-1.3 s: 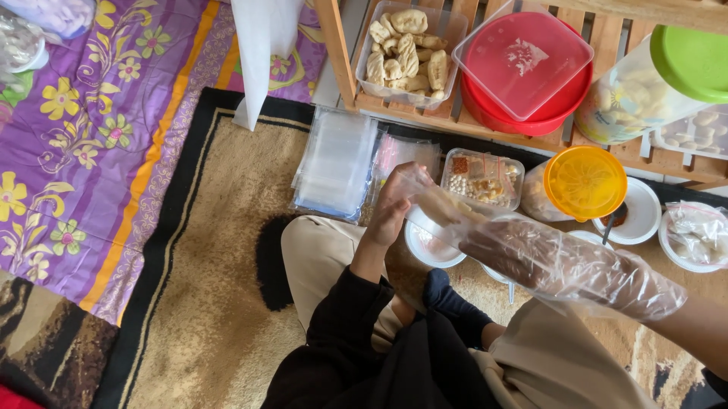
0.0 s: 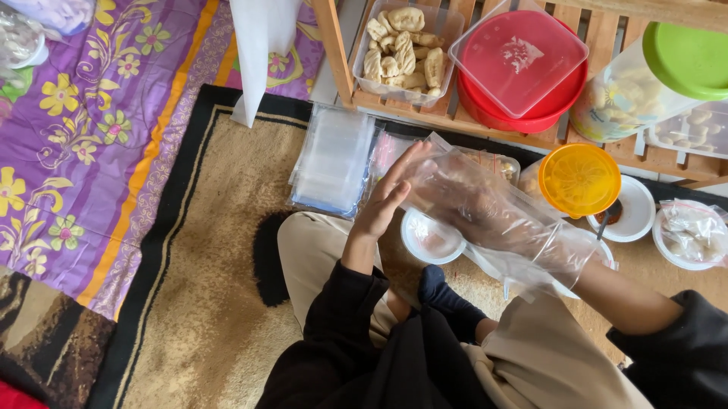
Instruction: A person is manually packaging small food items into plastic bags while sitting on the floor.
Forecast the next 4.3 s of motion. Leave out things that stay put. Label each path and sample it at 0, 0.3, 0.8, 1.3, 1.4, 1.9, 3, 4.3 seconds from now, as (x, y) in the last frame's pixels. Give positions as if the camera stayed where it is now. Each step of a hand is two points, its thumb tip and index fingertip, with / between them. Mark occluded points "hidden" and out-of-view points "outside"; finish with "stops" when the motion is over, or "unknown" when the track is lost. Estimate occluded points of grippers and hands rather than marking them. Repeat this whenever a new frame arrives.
small clear plastic bag: (438, 187) (439, 193) (415, 196) (414, 190) (404, 184) (385, 172) (292, 159) (307, 150)
pale oblong snack piece: (425, 195) (422, 201) (400, 205) (408, 199) (404, 197) (389, 184) (303, 172) (315, 160)
clear square container lid: (519, 56) (519, 56) (519, 56) (519, 56) (519, 56) (519, 56) (519, 56) (407, 38)
left hand: (407, 190)/(420, 144) (396, 190)/(417, 143) (371, 201)/(398, 161) (398, 196)/(411, 176) (391, 193)/(406, 174) (361, 182)/(384, 152) (276, 166)/(289, 147) (292, 158)/(302, 134)
right hand: (437, 216)/(424, 203) (464, 225)/(447, 208) (443, 237)/(421, 206) (445, 222)/(421, 189) (445, 225)/(412, 177) (442, 220)/(411, 170) (525, 83)/(539, 66) (425, 54)/(439, 18)

